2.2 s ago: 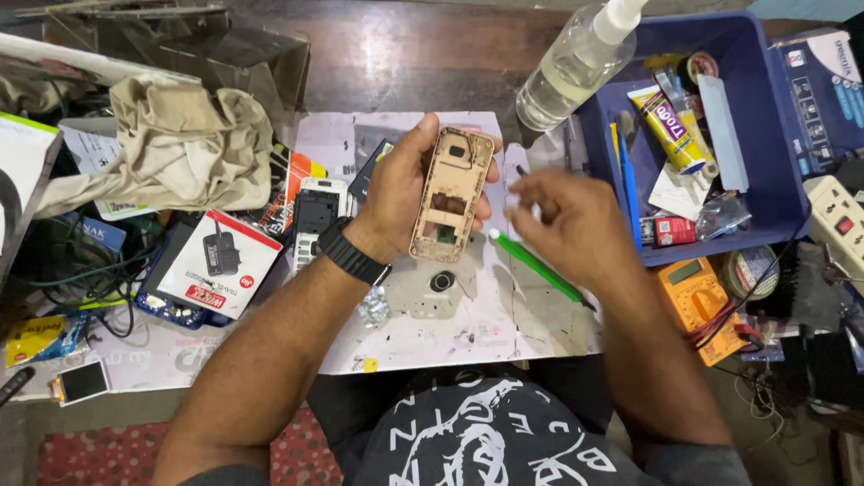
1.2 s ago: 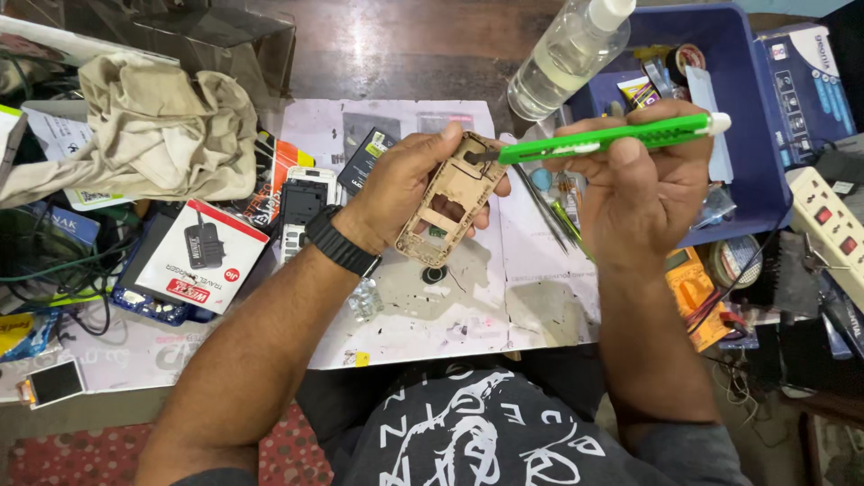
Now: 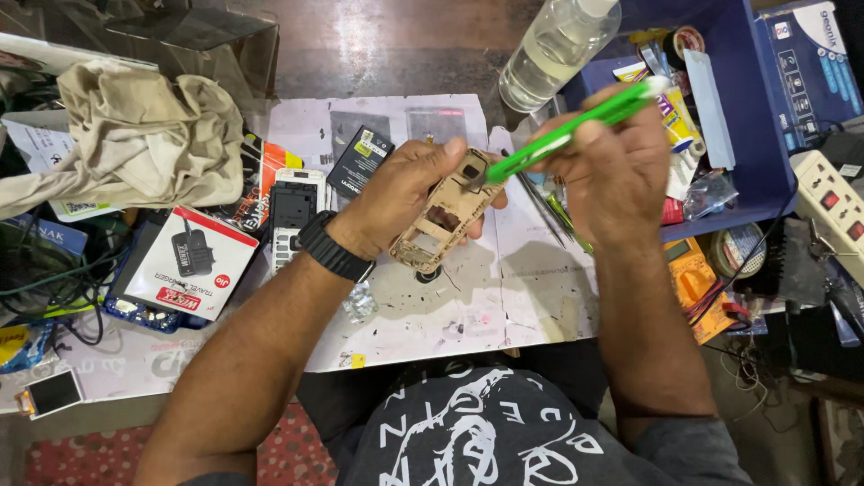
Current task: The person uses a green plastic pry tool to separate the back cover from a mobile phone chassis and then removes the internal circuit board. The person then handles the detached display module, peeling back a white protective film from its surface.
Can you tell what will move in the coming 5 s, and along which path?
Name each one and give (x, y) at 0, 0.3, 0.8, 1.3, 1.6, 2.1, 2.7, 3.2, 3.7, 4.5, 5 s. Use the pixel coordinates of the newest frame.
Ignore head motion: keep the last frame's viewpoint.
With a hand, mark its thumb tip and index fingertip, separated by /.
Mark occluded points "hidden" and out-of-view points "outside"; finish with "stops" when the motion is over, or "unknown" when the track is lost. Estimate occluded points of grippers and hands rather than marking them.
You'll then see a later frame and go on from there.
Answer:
gold phone housing frame: (447, 209) (448, 209) (449, 212) (451, 202) (465, 200) (471, 199) (472, 194) (474, 192) (456, 181) (462, 185) (460, 190)
green utility knife: (570, 132) (580, 124) (568, 129) (598, 156) (621, 178) (607, 196) (611, 158) (580, 145) (584, 175) (506, 256) (506, 256)
left hand: (457, 136)/(502, 177) (452, 131)/(500, 172) (451, 131)/(499, 177) (445, 132)/(497, 151) (450, 138)/(495, 128) (445, 142)/(500, 120) (442, 139)/(497, 113) (450, 135)/(503, 119) (436, 116)/(495, 116) (456, 146)/(494, 120) (466, 157)/(491, 117)
right hand: (589, 126)/(594, 105) (608, 117)/(611, 100) (588, 125)/(593, 105) (605, 162)/(633, 138) (623, 181)/(668, 161) (603, 201)/(651, 192) (623, 156)/(651, 138) (604, 138)/(605, 128) (602, 167)/(608, 147) (508, 169)/(532, 150) (490, 145)/(502, 150)

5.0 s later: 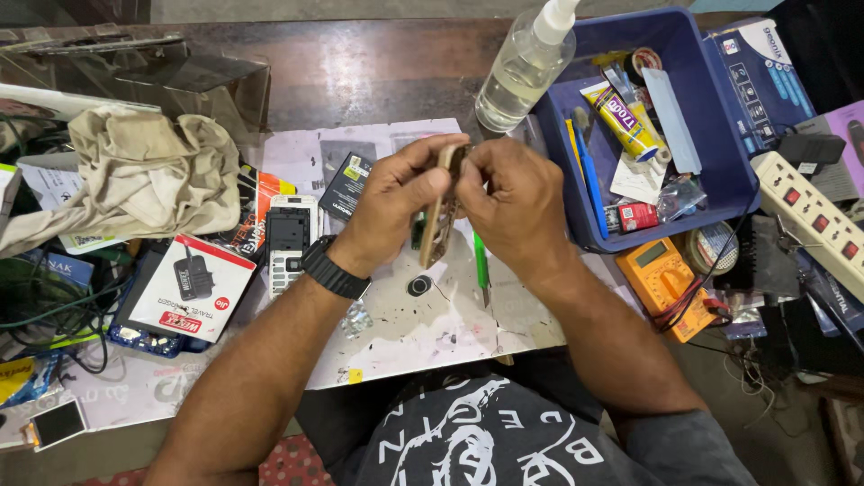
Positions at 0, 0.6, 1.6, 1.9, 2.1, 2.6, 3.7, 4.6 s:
gold phone housing frame: (441, 205) (425, 186) (416, 193) (419, 197) (418, 194) (415, 210) (426, 203) (412, 192)
green utility knife: (481, 257) (481, 257) (524, 180) (548, 240) (495, 244) (529, 258) (483, 232) (506, 247)
left hand: (444, 175)/(465, 141) (399, 133)/(452, 133) (393, 133)/(452, 128) (399, 135)/(457, 134) (395, 129)/(450, 128) (397, 160)/(450, 179) (410, 139)/(463, 141) (396, 131)/(448, 129)
right hand: (465, 164)/(476, 168) (466, 222)/(483, 230) (513, 219)/(525, 156) (506, 201)/(534, 199) (472, 197)/(479, 192) (512, 241)/(519, 230) (473, 221)/(462, 198) (496, 232)/(485, 210)

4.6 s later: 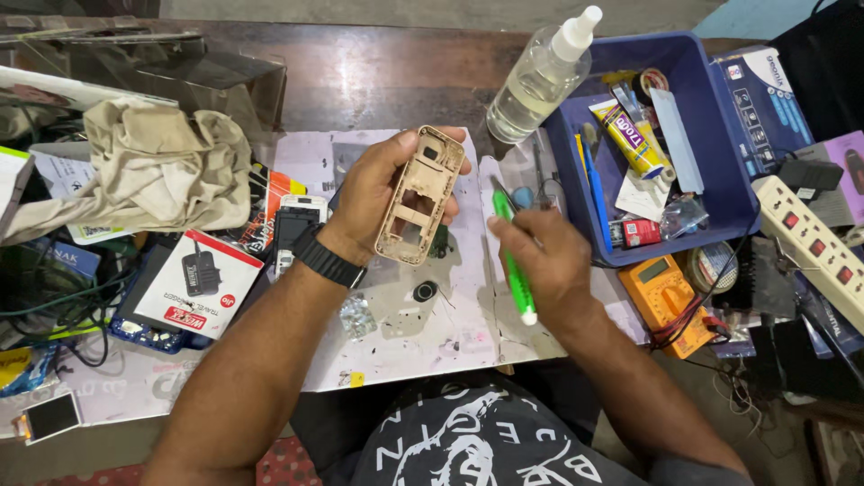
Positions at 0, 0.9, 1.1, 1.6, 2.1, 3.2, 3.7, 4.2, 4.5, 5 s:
gold phone housing frame: (420, 196) (442, 213) (440, 214) (436, 217) (437, 218) (437, 215) (430, 202) (432, 204) stops
green utility knife: (512, 254) (484, 260) (484, 260) (484, 260) (484, 260) (484, 260) (484, 260) (487, 221) (473, 206) (464, 198)
left hand: (408, 134)/(459, 134) (445, 154)/(465, 184) (445, 153)/(465, 177) (448, 157)/(473, 185) (453, 162)/(469, 189) (451, 157)/(464, 185) (421, 150)/(459, 153) (413, 139)/(468, 140) stops
right hand: (501, 239)/(492, 217) (461, 165)/(468, 161) (465, 160)/(473, 155) (476, 164)/(487, 159) (472, 172)/(480, 167) (473, 165)/(489, 164) (477, 249)/(492, 216) (496, 240)/(490, 207) (470, 224)/(474, 180) (461, 219)/(461, 176)

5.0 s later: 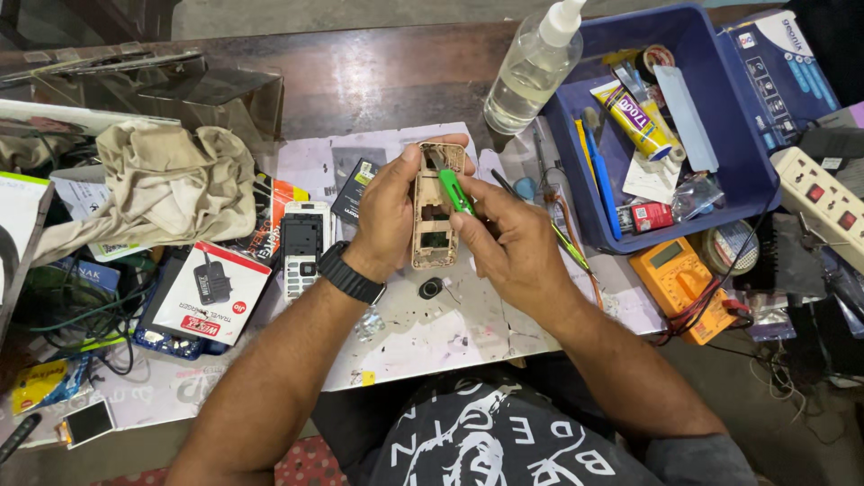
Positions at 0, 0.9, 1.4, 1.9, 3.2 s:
gold phone housing frame: (435, 205) (435, 207) (434, 207) (433, 208) (411, 204)
green utility knife: (459, 198) (456, 196) (452, 196) (451, 199) (487, 190)
left hand: (406, 144)/(459, 142) (406, 145)/(458, 142) (404, 145)/(458, 143) (405, 144)/(459, 145) (418, 166)/(431, 134)
right hand: (456, 219)/(455, 178) (451, 218)/(451, 177) (449, 220)/(449, 177) (452, 222)/(447, 180) (474, 200)/(478, 158)

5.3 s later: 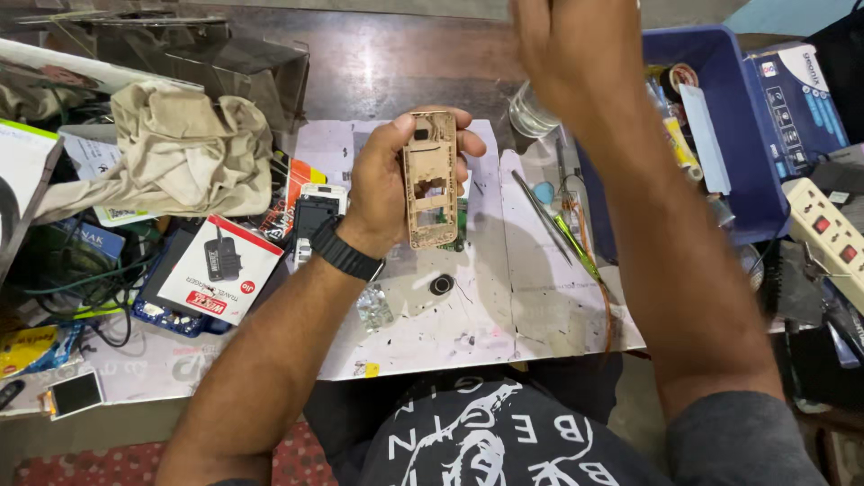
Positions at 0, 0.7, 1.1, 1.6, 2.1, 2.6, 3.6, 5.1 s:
gold phone housing frame: (431, 180) (444, 190) (445, 190) (449, 190) (447, 186) (453, 188) (448, 191) (452, 195)
green utility knife: hidden (543, 241) (533, 230) (522, 235) (510, 227) (530, 228) (522, 230) (512, 246)
left hand: (404, 118)/(462, 118) (409, 122)/(466, 131) (413, 123)/(466, 132) (414, 127)/(463, 129) (408, 125)/(461, 130) (411, 129)/(468, 132) (412, 122)/(470, 137) (420, 148)/(467, 144)
right hand: (538, 4)/outside (515, 223)/(523, 198) (506, 212)/(510, 192) (498, 222)/(500, 200) (491, 215)/(492, 196) (515, 216)/(516, 195) (504, 219)/(505, 198) (495, 233)/(497, 216)

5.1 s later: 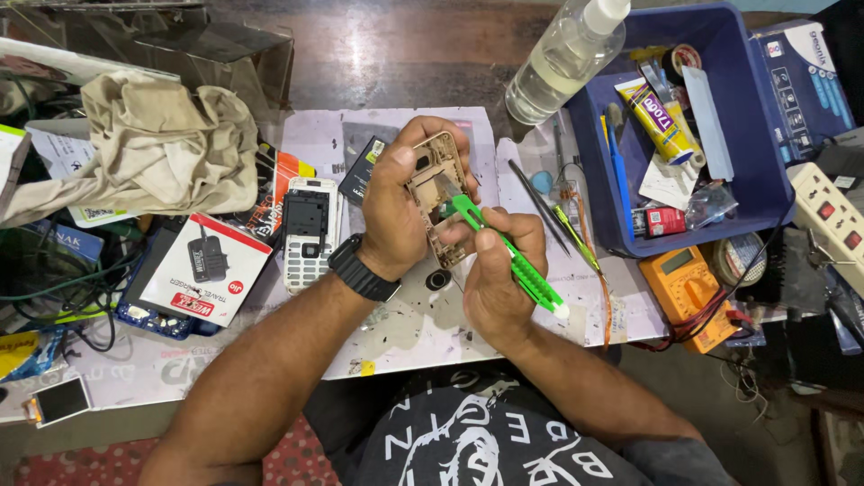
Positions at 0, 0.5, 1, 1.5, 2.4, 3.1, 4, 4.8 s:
green utility knife: (505, 251) (502, 250) (509, 246) (504, 243) (501, 239) (493, 239) (488, 240) (487, 245)
left hand: (406, 149)/(456, 144) (399, 147)/(451, 139) (403, 136)/(458, 137) (405, 131)/(456, 137) (394, 137)/(439, 141) stops

